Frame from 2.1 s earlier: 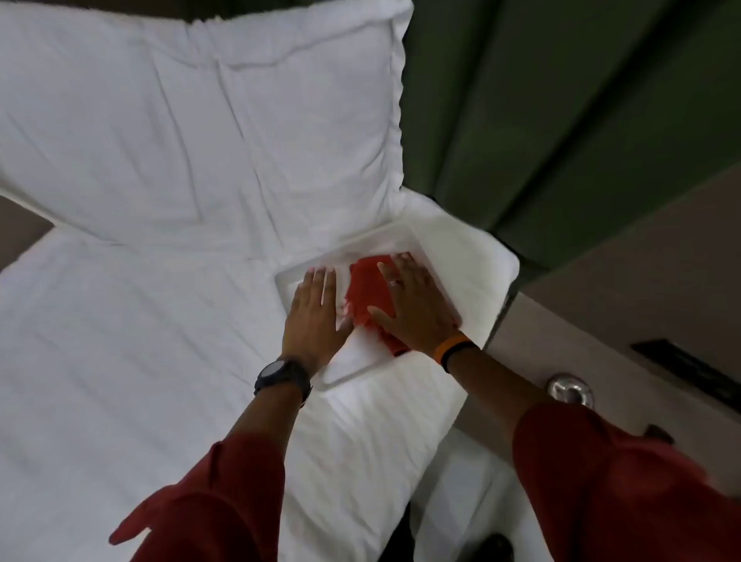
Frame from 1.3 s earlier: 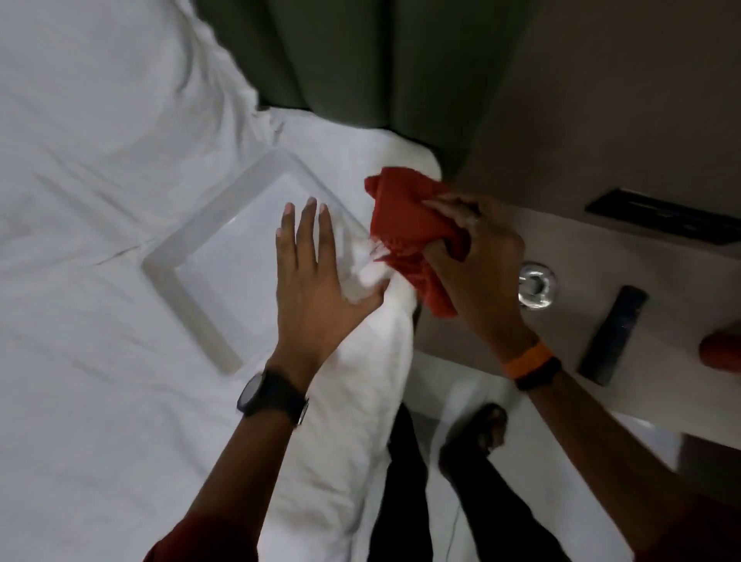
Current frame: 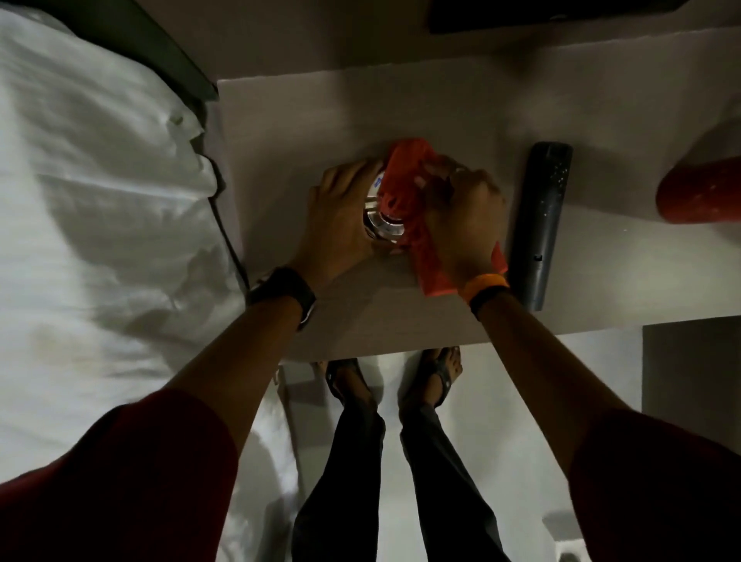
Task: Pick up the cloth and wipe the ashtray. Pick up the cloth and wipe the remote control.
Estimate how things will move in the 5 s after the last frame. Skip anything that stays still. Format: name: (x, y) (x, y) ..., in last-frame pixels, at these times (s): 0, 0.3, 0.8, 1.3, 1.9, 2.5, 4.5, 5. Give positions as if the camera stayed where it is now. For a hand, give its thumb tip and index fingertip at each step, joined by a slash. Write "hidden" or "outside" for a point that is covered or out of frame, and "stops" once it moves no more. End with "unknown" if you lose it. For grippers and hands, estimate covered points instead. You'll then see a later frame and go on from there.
red cloth: (417, 209) (424, 230) (445, 265) (418, 231) (434, 224) (428, 211) (583, 202) (556, 235)
round steel ashtray: (386, 206) (387, 206) (400, 202) (384, 213) (390, 226) (408, 237) (412, 217) (412, 217)
black remote control: (540, 225) (540, 225) (540, 225) (540, 225) (540, 225) (540, 225) (564, 324) (551, 224)
left hand: (407, 246)/(376, 169) (403, 246)/(382, 165) (379, 255)/(385, 149) (381, 244)/(391, 159) (411, 265)/(387, 184) (431, 252)/(387, 200) (542, 233)/(556, 230) (521, 226)/(567, 235)
right hand: (427, 180)/(430, 162) (435, 200)/(442, 184) (477, 239)/(471, 233) (430, 218)/(444, 187) (437, 184)/(448, 173) (441, 182)/(441, 165) (628, 244)/(653, 214) (581, 237)/(579, 217)

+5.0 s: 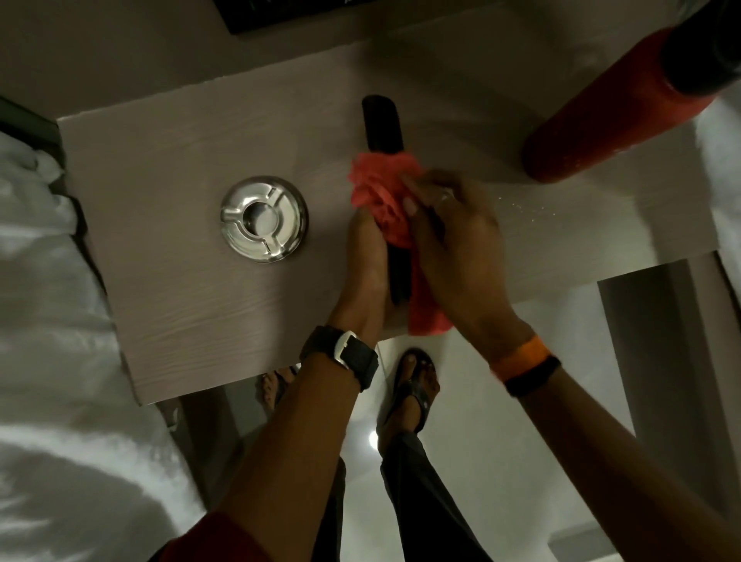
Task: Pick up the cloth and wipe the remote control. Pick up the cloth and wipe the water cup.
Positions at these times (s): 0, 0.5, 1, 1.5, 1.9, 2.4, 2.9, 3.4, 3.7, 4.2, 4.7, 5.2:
red cloth: (391, 209) (401, 216) (538, 328) (670, 278) (674, 86) (584, 50) (605, 10) (624, 27) (625, 104) (626, 78) (617, 36) (587, 129)
black remote control: (390, 199) (399, 215) (410, 181) (414, 190) (417, 197) stops
red water bottle with black cap: (628, 100) (628, 100) (628, 100) (628, 100) (564, 19) outside outside (554, 10) (581, 39) outside outside outside
left hand: (374, 209)/(417, 210) (374, 206)/(415, 212) (432, 166)/(414, 174) (552, 110)/(492, 54) outside outside outside outside outside outside outside outside
right hand: (410, 204)/(414, 186) (421, 202)/(415, 193) (557, 278)/(533, 259) (716, 266)/(715, 240) (722, 92)/(739, 60) (569, 78)/(628, 32) (585, 42)/outside (578, 56)/outside (598, 113)/(660, 65) (590, 96)/(655, 56) (593, 52)/outside unknown

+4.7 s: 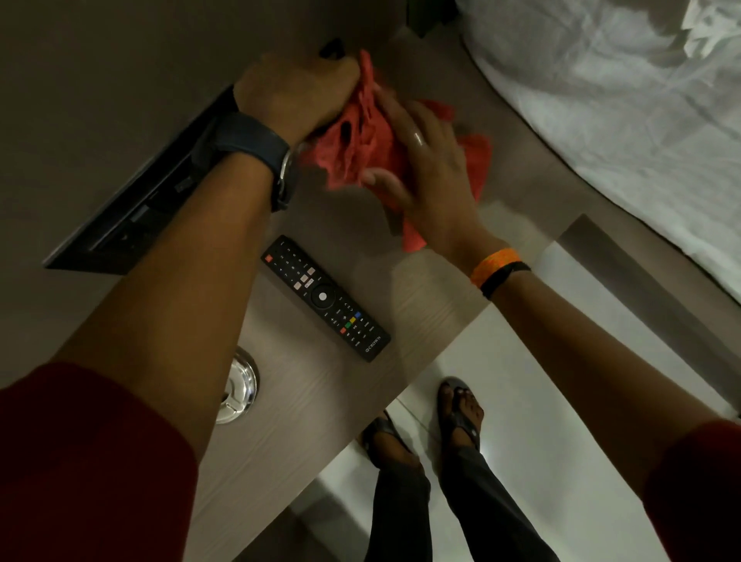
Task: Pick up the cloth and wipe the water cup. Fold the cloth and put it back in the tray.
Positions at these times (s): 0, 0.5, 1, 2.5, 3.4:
red cloth: (376, 145) (410, 197) (438, 239) outside hidden
red water bottle with black cap: (345, 99) (369, 123) (366, 111) outside hidden
left hand: (352, 48)/(336, 94) (381, 59)/(327, 40) (379, 71)/(345, 15) outside unknown

